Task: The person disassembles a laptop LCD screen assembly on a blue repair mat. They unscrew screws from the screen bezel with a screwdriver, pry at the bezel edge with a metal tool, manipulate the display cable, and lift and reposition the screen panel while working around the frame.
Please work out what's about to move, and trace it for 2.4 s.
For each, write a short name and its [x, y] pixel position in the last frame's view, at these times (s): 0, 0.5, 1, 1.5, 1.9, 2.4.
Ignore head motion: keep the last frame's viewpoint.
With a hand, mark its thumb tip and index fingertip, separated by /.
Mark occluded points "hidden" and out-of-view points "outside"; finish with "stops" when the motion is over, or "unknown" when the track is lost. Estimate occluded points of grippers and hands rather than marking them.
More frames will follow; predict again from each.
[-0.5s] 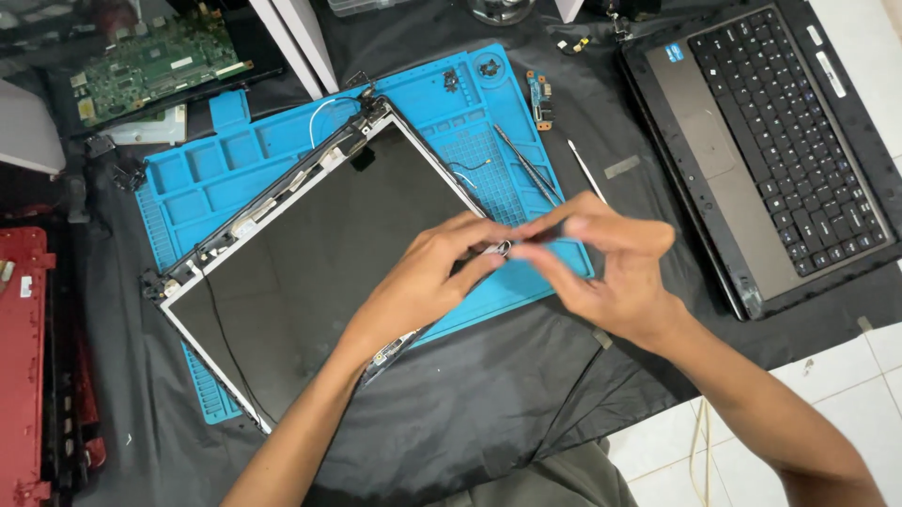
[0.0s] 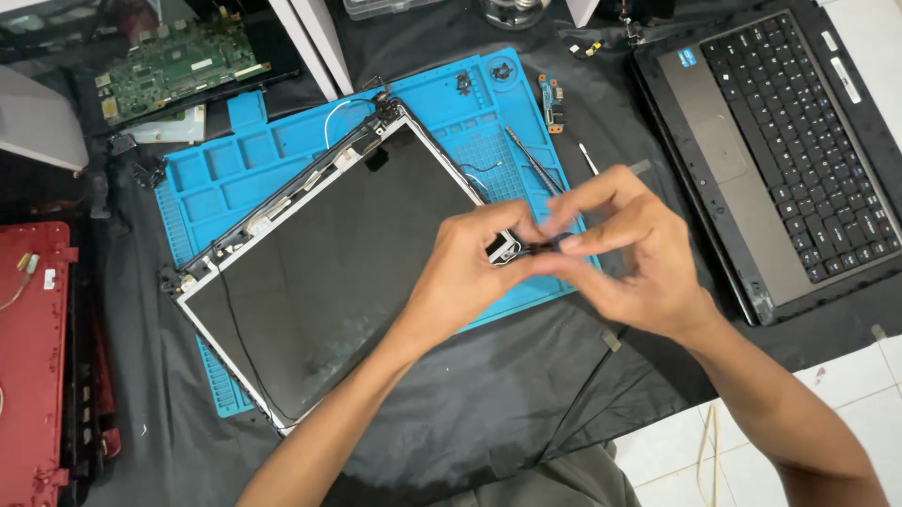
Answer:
black screwdriver with blue cap: [547, 245] [544, 227] [553, 231] [562, 211] [629, 163] [663, 152]
left hand: [552, 268]/[534, 235] [549, 254]/[542, 216] [555, 254]/[529, 218] [527, 279]/[516, 215] [521, 251]/[515, 241] [494, 263]/[511, 253]
right hand: [545, 278]/[580, 241] [553, 246]/[580, 208] [549, 264]/[592, 218] [578, 221]/[619, 184] [676, 144]/[733, 104] [718, 123]/[775, 91]

